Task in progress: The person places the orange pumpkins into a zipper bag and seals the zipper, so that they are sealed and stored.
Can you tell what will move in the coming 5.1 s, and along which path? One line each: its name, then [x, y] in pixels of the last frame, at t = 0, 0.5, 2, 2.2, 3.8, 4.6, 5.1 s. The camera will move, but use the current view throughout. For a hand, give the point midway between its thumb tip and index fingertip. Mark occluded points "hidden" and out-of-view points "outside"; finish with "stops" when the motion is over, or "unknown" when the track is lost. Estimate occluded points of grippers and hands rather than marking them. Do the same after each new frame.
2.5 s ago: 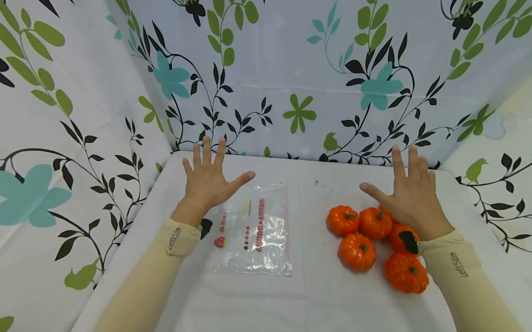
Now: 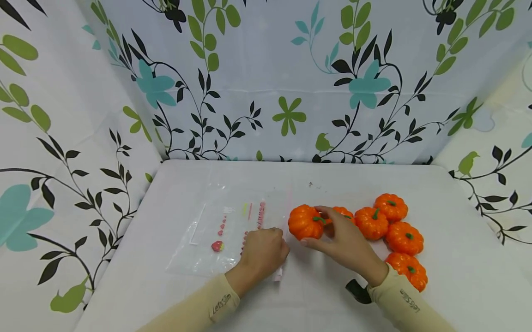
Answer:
small orange pumpkin: [306, 223] [296, 228] [258, 231] [252, 234] [207, 247] stops
left hand: [273, 243] [271, 235] [286, 237] [287, 238] [287, 235] [282, 232] [281, 233]
right hand: [303, 225] [293, 229] [282, 239] [278, 237] unknown

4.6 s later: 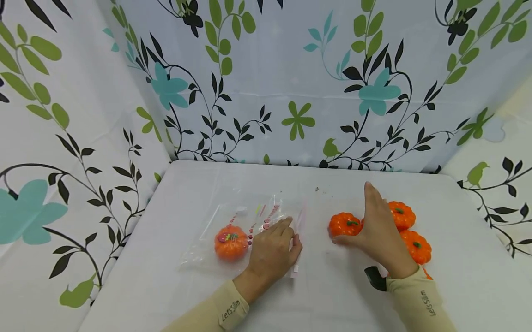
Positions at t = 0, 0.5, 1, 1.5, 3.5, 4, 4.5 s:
small orange pumpkin: [345, 226] [343, 228] [328, 227] [300, 235] [255, 226] [244, 221] [233, 216]
right hand: [346, 210] [344, 230] [328, 230] [296, 236] [280, 236] unknown

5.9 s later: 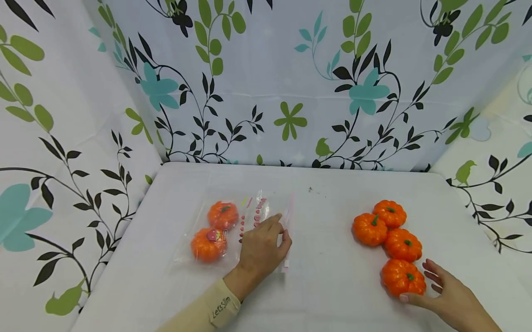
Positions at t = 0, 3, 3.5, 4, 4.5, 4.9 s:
small orange pumpkin: [403, 279] [240, 242] [237, 241] stops
right hand: [408, 277] [280, 239] unknown

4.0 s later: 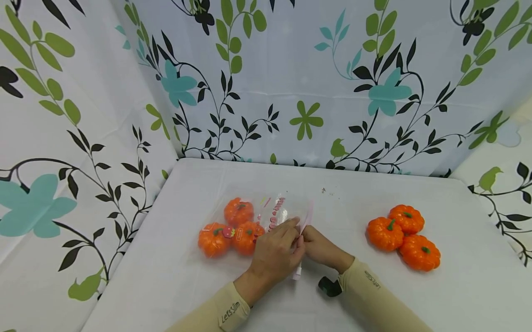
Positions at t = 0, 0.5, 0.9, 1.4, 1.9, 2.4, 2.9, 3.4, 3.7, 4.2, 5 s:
small orange pumpkin: [420, 253] [420, 253] [420, 253] [420, 253] [423, 258] [387, 275] [329, 244] [297, 230] [286, 222] [281, 220] [274, 217]
right hand: [284, 240] [343, 228] [434, 216] [422, 241] [418, 256] [384, 269] [324, 242] [294, 230] [287, 221] unknown

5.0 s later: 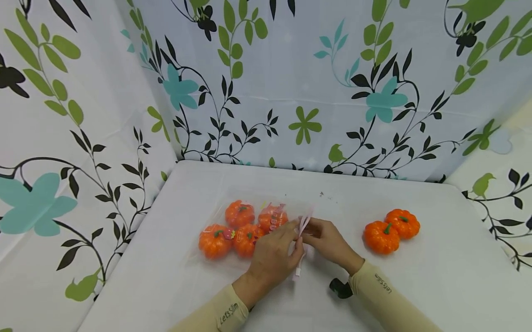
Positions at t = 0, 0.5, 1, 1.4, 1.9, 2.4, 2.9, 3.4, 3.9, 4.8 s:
small orange pumpkin: [273, 219] [267, 215] [260, 210] stops
small orange pumpkin: [381, 237] [381, 237] [381, 237] [381, 237] [381, 237] [381, 237] [382, 237] [379, 236] [335, 234] [295, 236]
right hand: [292, 228] [284, 225] [284, 225] [324, 227] [400, 218] [389, 237] [381, 240] [374, 235] [334, 234] [292, 238]

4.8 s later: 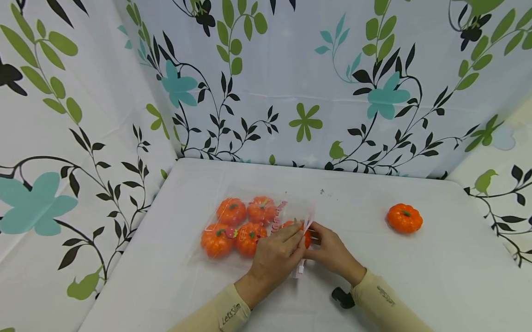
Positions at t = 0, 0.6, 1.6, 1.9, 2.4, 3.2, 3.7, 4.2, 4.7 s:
small orange pumpkin: [296, 234] [287, 224] [287, 218] [287, 218] [283, 210] stops
small orange pumpkin: [404, 218] [404, 218] [404, 218] [404, 218] [404, 218] [404, 218] [404, 216] [404, 218] [354, 224]
right hand: [293, 236] [287, 225] [300, 236] [297, 234] [295, 221] [378, 195] [405, 210] [402, 218] [351, 223]

